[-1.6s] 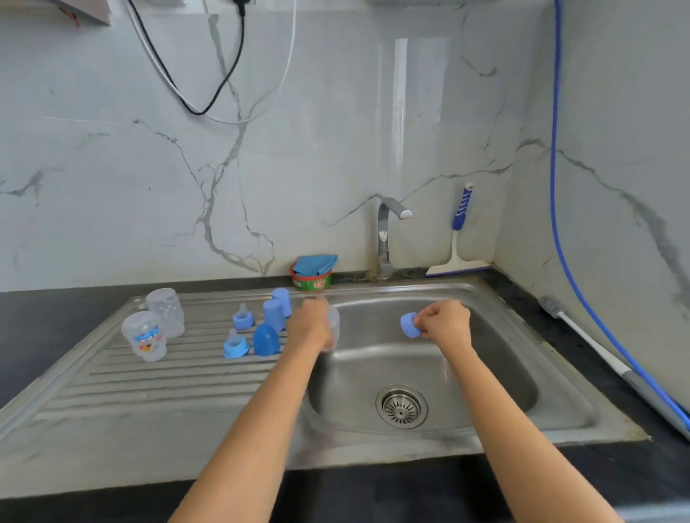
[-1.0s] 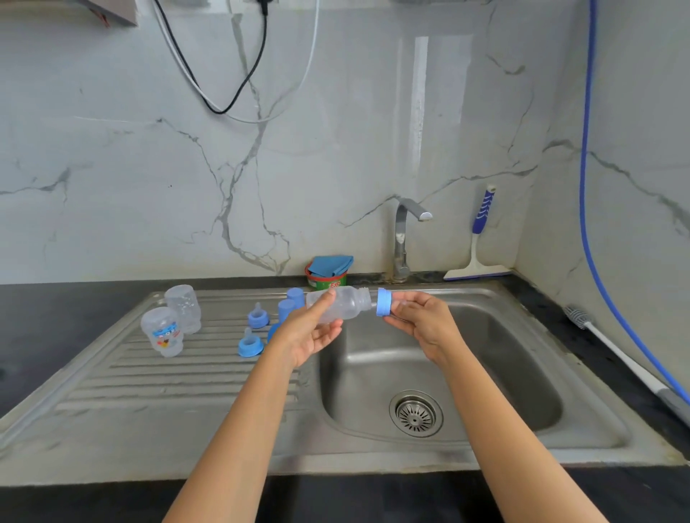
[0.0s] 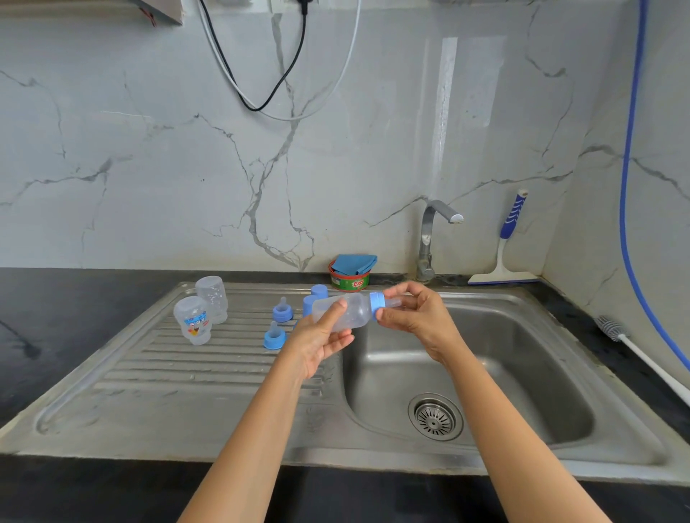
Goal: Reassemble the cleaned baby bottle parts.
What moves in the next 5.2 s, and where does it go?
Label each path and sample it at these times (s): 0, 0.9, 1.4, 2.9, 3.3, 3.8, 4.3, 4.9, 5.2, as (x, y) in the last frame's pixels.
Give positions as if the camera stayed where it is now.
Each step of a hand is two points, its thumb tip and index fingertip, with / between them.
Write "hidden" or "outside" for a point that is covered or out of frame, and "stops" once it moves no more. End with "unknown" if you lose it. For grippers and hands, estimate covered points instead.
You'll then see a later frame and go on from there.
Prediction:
clear baby bottle: (342, 311) (310, 320) (299, 322) (259, 317) (253, 300) (259, 299) (300, 314) (304, 314) (299, 323)
blue nipple ring: (377, 304) (343, 315) (334, 322) (290, 308) (281, 289) (287, 285) (330, 302) (331, 302) (327, 311)
light blue bottle cap: (319, 291) (319, 291) (319, 291) (319, 291) (319, 291) (339, 273) (405, 381) (354, 297) (347, 304)
left hand: (346, 299)/(344, 309) (313, 309)/(315, 312) (305, 317)/(297, 310) (261, 306)/(261, 310) (256, 287)/(252, 294) (261, 285)/(263, 295) (300, 301)/(305, 315) (306, 301)/(306, 311) (303, 310)/(302, 318)
right hand: (376, 317)/(385, 300) (344, 327)/(344, 305) (334, 296)/(325, 339) (300, 288)/(303, 302) (332, 291)/(312, 275) (346, 269)/(347, 254) (411, 369)/(414, 374) (362, 304)/(359, 284) (354, 310)/(349, 289)

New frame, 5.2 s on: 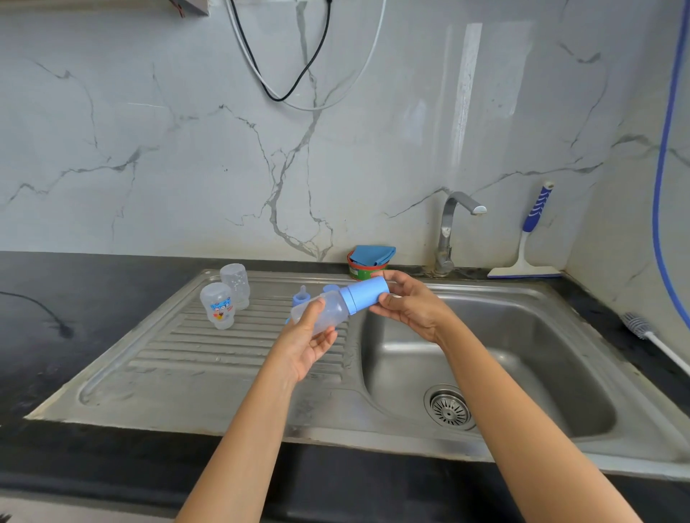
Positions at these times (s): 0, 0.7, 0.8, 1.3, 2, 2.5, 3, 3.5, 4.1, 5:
clear baby bottle: (320, 311) (297, 312) (284, 314) (169, 321) (71, 341) stops
blue nipple ring: (348, 300) (323, 299) (309, 298) (185, 291) (57, 316) stops
light blue bottle cap: (369, 292) (339, 294) (326, 287) (194, 274) (45, 295) stops
cartoon-printed baby bottle: (218, 305) (218, 305) (218, 305) (218, 305) (218, 305) (218, 305) (218, 305) (217, 299) (206, 304) (409, 315)
sky blue nipple ring: (296, 326) (296, 326) (296, 326) (296, 326) (296, 326) (296, 326) (296, 326) (296, 326) (281, 321) (488, 344)
left hand: (325, 297)/(323, 306) (300, 304)/(298, 303) (284, 303)/(290, 307) (164, 329)/(174, 341) (41, 375)/(34, 373) (67, 363)/(59, 361) (220, 324)/(207, 319) (244, 309)/(198, 300) (214, 296)/(186, 295) (419, 307)/(395, 299)
right hand: (375, 299)/(371, 279) (338, 269)/(346, 295) (320, 269)/(330, 293) (174, 305)/(197, 280) (50, 328)/(71, 298) (58, 332)/(87, 296) (271, 290)/(268, 283) (297, 329)/(293, 313) (281, 312)/(281, 313) (489, 337)/(484, 339)

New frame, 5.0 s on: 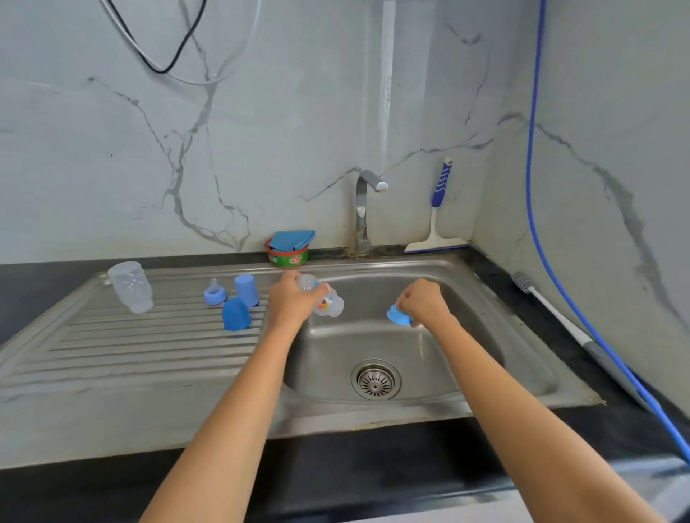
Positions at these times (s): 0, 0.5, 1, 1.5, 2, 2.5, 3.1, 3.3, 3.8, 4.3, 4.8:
cartoon-printed baby bottle: (321, 297) (303, 301) (295, 287) (276, 291) (248, 290) (207, 305) (187, 307) (174, 314) (116, 319) (90, 325) (141, 323)
sky blue nipple ring: (399, 315) (362, 315) (324, 277) (305, 279) (284, 289) (238, 294) (227, 299) (204, 299) (153, 301) (126, 310) (170, 305)
left hand: (329, 287)/(306, 281) (307, 294)/(289, 286) (291, 273)/(290, 287) (279, 276)/(275, 288) (264, 292)/(236, 277) (213, 296)/(197, 299) (200, 307)/(174, 295) (174, 302)/(166, 306) (127, 316)/(107, 313) (94, 314)/(82, 316) (146, 314)/(145, 317)
right hand: (399, 308)/(395, 311) (370, 311)/(366, 310) (333, 274)/(325, 269) (304, 287)/(300, 268) (279, 274)/(277, 286) (239, 303)/(236, 288) (219, 279)/(227, 312) (198, 298)/(204, 295) (150, 304)/(158, 298) (116, 297)/(135, 312) (227, 325)/(230, 304)

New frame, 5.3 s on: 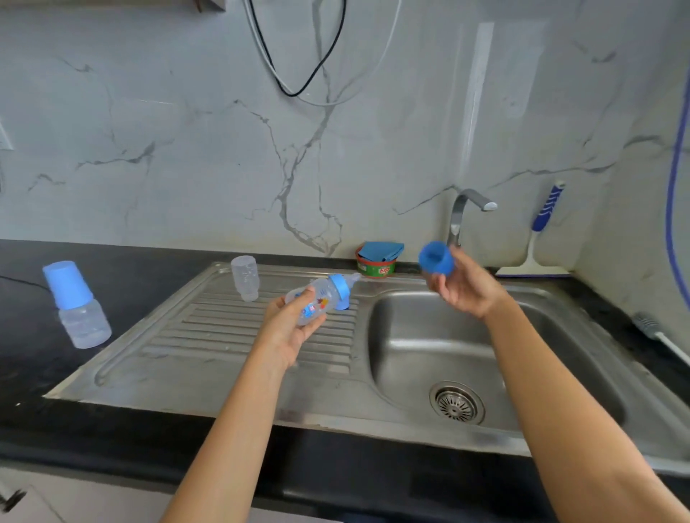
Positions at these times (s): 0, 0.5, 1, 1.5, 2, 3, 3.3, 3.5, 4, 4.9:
cartoon-printed baby bottle: (310, 299) (319, 303) (319, 307) (303, 308) (289, 316) (193, 310) (165, 293) (137, 295) (124, 299) (130, 299)
sky blue nipple ring: (340, 291) (345, 292) (344, 296) (329, 301) (313, 314) (207, 287) (160, 272) (130, 274) (114, 277) (125, 277)
dark blue domed cap: (436, 259) (376, 289) (358, 290) (343, 300) (330, 313) (220, 278) (162, 258) (129, 261) (111, 265) (123, 266)
left hand: (315, 292)/(309, 293) (325, 295)/(317, 295) (328, 299)/(317, 300) (315, 308)/(291, 299) (303, 325)/(279, 303) (192, 304)/(196, 304) (127, 338)/(122, 334) (110, 338)/(105, 334) (123, 330)/(116, 325) (251, 288)/(218, 275)
right hand: (432, 259)/(418, 268) (374, 290)/(371, 275) (359, 305)/(349, 281) (332, 289)/(328, 291) (314, 291)/(322, 319) (203, 300)/(224, 277) (160, 287)/(168, 252) (134, 290)/(134, 253) (118, 291)/(124, 261) (311, 282)/(309, 274)

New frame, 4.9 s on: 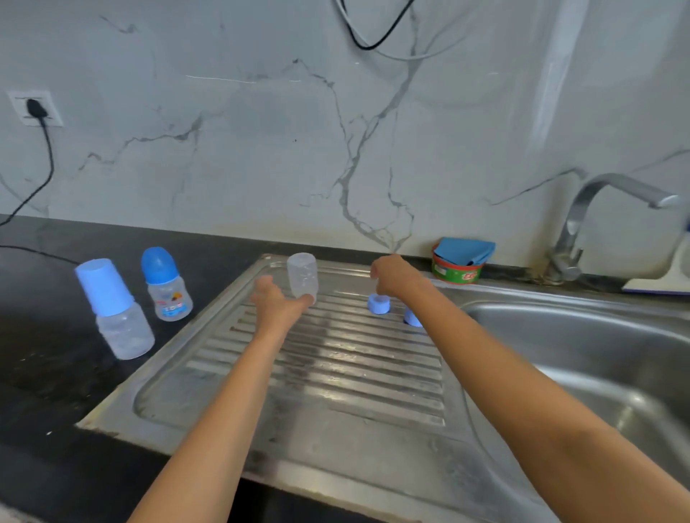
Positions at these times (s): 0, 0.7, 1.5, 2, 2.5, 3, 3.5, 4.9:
clear baby bottle: (303, 277) (303, 267) (512, 326) (539, 300) (529, 299) (514, 312) (518, 303) (406, 315)
blue nipple ring: (378, 303) (365, 280) (654, 347) (608, 315) (590, 303) (569, 306) (569, 310) (448, 313)
left hand: (311, 296)/(271, 276) (313, 259)/(282, 257) (519, 347)/(502, 316) (549, 285)/(520, 290) (548, 279)/(521, 292) (525, 287)/(521, 308) (537, 300)/(520, 293) (412, 309)/(400, 300)
right hand: (381, 289)/(377, 278) (377, 280)/(374, 280) (663, 346)/(652, 336) (618, 321)/(616, 313) (592, 320)/(594, 294) (569, 323)/(572, 293) (562, 286)/(554, 308) (446, 325)/(439, 300)

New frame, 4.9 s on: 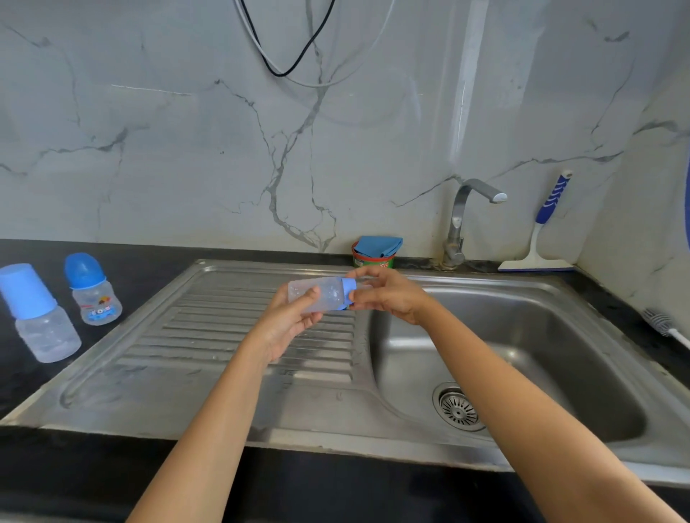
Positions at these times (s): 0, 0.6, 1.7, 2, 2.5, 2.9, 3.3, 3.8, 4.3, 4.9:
clear baby bottle: (316, 294) (291, 284) (332, 286) (337, 289) (320, 287) (307, 291) (299, 287) (242, 288) (166, 283) (138, 274)
blue nipple ring: (349, 290) (325, 278) (362, 270) (366, 274) (349, 272) (337, 276) (330, 278) (269, 264) (169, 259) (135, 254)
light blue bottle cap: (344, 305) (344, 305) (465, 369) (414, 285) (371, 263) (359, 269) (351, 273) (284, 251) (165, 239) (126, 235)
left hand: (320, 288)/(313, 284) (299, 291)/(287, 277) (335, 272)/(333, 277) (339, 275)/(338, 283) (321, 272)/(324, 279) (315, 280)/(315, 279) (310, 281)/(299, 275) (238, 272)/(253, 276) (150, 324)/(140, 325) (144, 325)/(140, 325)
right hand: (348, 299)/(345, 281) (321, 269)/(324, 281) (435, 342)/(441, 344) (415, 278)/(418, 278) (373, 262)/(371, 248) (359, 274)/(356, 255) (346, 256)/(346, 269) (251, 279)/(264, 274) (165, 280)/(180, 252) (134, 270)/(143, 244)

